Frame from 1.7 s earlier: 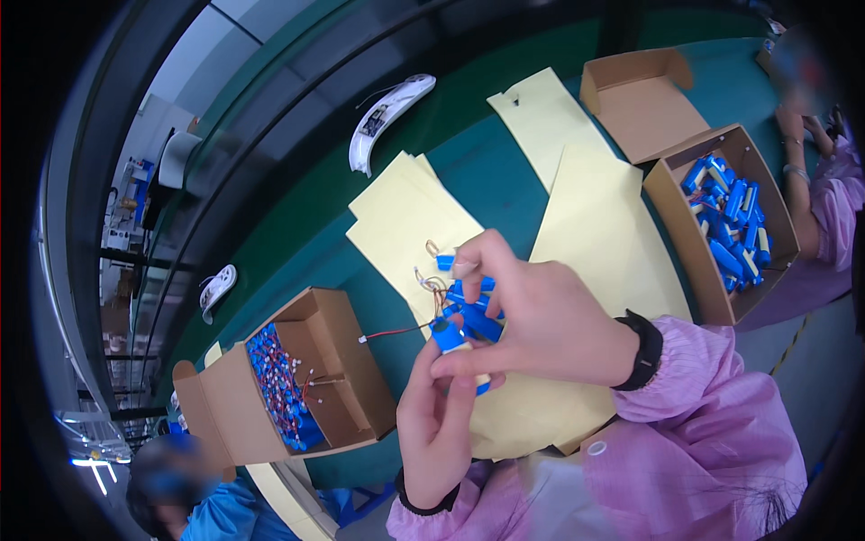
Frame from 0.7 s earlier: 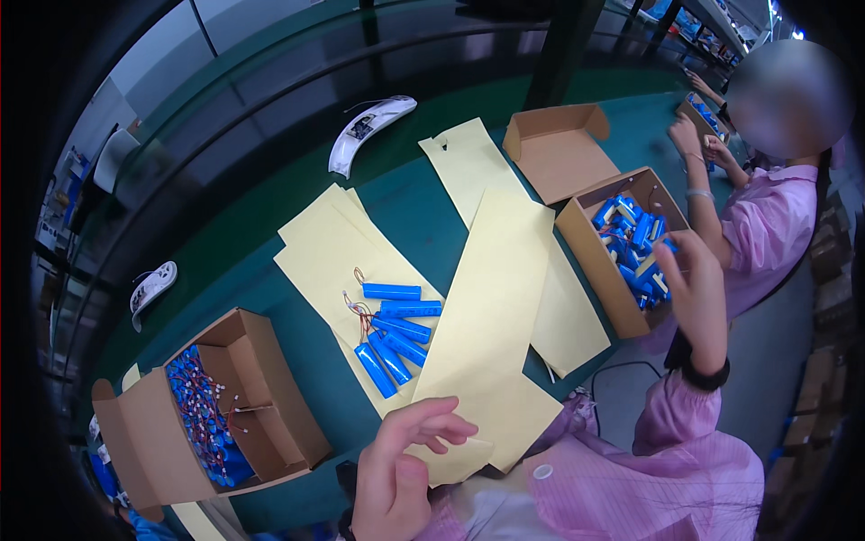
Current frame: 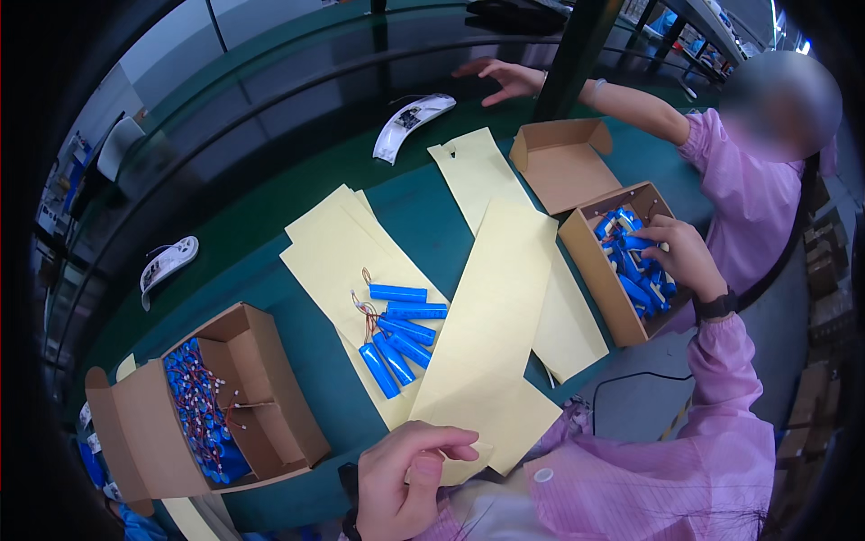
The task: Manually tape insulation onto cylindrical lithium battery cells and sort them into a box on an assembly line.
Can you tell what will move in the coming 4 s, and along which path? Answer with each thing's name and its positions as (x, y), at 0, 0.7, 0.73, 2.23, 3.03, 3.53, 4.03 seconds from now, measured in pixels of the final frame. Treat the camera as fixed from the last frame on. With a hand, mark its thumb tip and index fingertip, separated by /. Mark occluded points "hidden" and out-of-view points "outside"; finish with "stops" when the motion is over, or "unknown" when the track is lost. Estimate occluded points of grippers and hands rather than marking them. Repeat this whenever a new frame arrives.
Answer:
left hand: (430, 452)/(458, 433) (222, 530)/outside outside (451, 315)/(435, 339) (195, 382)/(251, 474) (312, 420)/(315, 420) (354, 418)/(351, 425)
right hand: (649, 258)/(637, 236) (429, 533)/(337, 478) outside/(330, 493) (426, 502)/(396, 516) (384, 456)/(344, 405) (378, 528)/(322, 422) (465, 404)/(425, 391)

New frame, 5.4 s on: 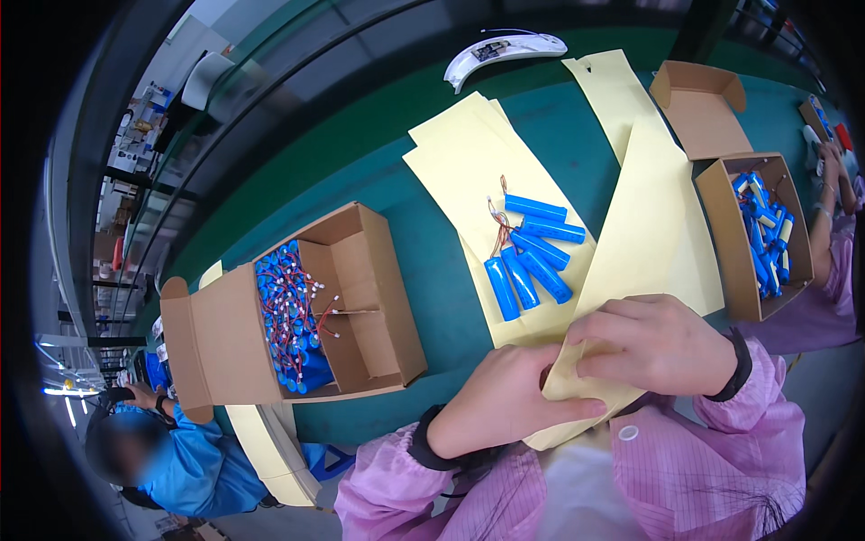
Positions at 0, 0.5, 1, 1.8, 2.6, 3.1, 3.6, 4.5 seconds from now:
blue battery cell with wires: (501, 288) (501, 288) (481, 283) (465, 247) (519, 250) (521, 251) (526, 254) (567, 285)
blue battery cell with wires: hidden hidden hidden (441, 223) (451, 202) stops
long yellow tape backing sheet: (632, 264) (620, 276) (614, 288) stops
small yellow insulation tape piece: hidden (728, 232) (589, 257) (595, 226) (571, 253) (565, 257) (554, 258) hidden
left hand: (588, 398)/(573, 374) (591, 380)/(547, 357) (491, 294)/(467, 285) (466, 261)/(453, 238) (496, 248)/(504, 221) (523, 258)/(516, 227) (529, 261)/(519, 228) (541, 306)/(557, 288)
right hand: (611, 375)/(601, 367) (734, 214)/(723, 196) (594, 251)/(599, 241) (591, 243)/(602, 229) (591, 215)/(600, 216) (570, 245)/(580, 242) (559, 245)/(573, 241) (550, 325)/(522, 249)

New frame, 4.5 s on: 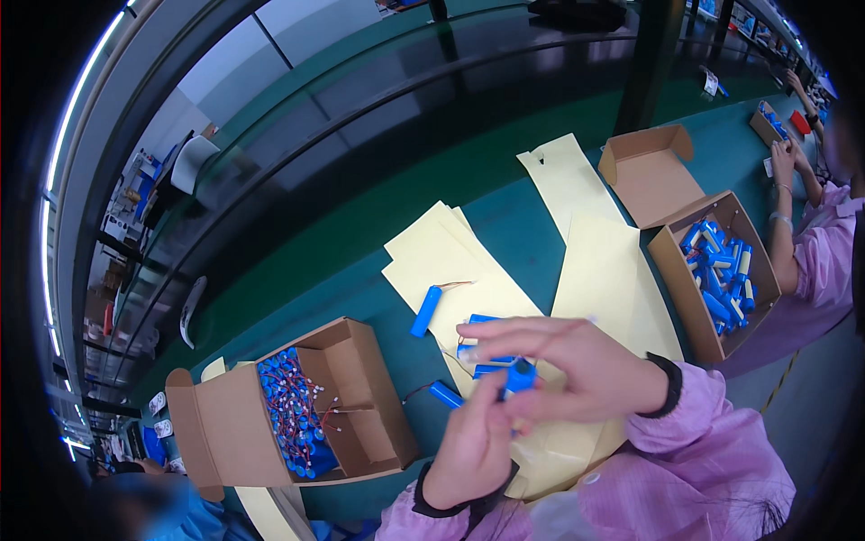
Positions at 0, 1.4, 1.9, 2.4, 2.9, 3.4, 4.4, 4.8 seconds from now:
blue battery cell with wires: (447, 396) (447, 396) (447, 396) (447, 396) (448, 394) (465, 371) (483, 362) (496, 349)
long yellow tape backing sheet: (595, 308) (585, 355) (599, 342) (588, 352) (558, 385) stops
small yellow insulation tape piece: hidden hidden hidden hidden (581, 398) (535, 377) (510, 358) (512, 348)
left hand: (501, 397)/(517, 378) (543, 469)/(525, 447) (543, 451)/(546, 416) (581, 466)/(552, 412) (473, 396)/(436, 413) (457, 382)/(468, 350) (489, 372)/(483, 330) (495, 362)/(486, 320)
right hand: (508, 412)/(480, 356) (612, 416)/(583, 412) (602, 439)/(576, 448) (601, 439)/(606, 443) (578, 405)/(587, 372) (534, 369)/(545, 353) (510, 345)/(510, 331) (509, 340)/(513, 325)

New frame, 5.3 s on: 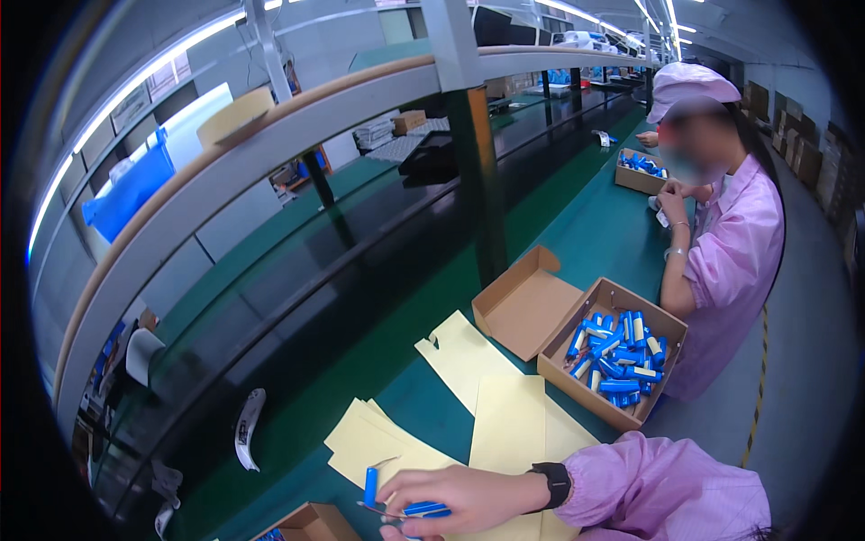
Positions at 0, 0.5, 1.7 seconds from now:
blue battery cell with wires: (449, 517) (488, 529) hidden
long yellow tape backing sheet: (508, 446) (508, 446) (495, 479)
left hand: (396, 527)/(415, 509) outside/(456, 531) outside
right hand: (412, 531)/(386, 506) (498, 532)/(469, 504) outside

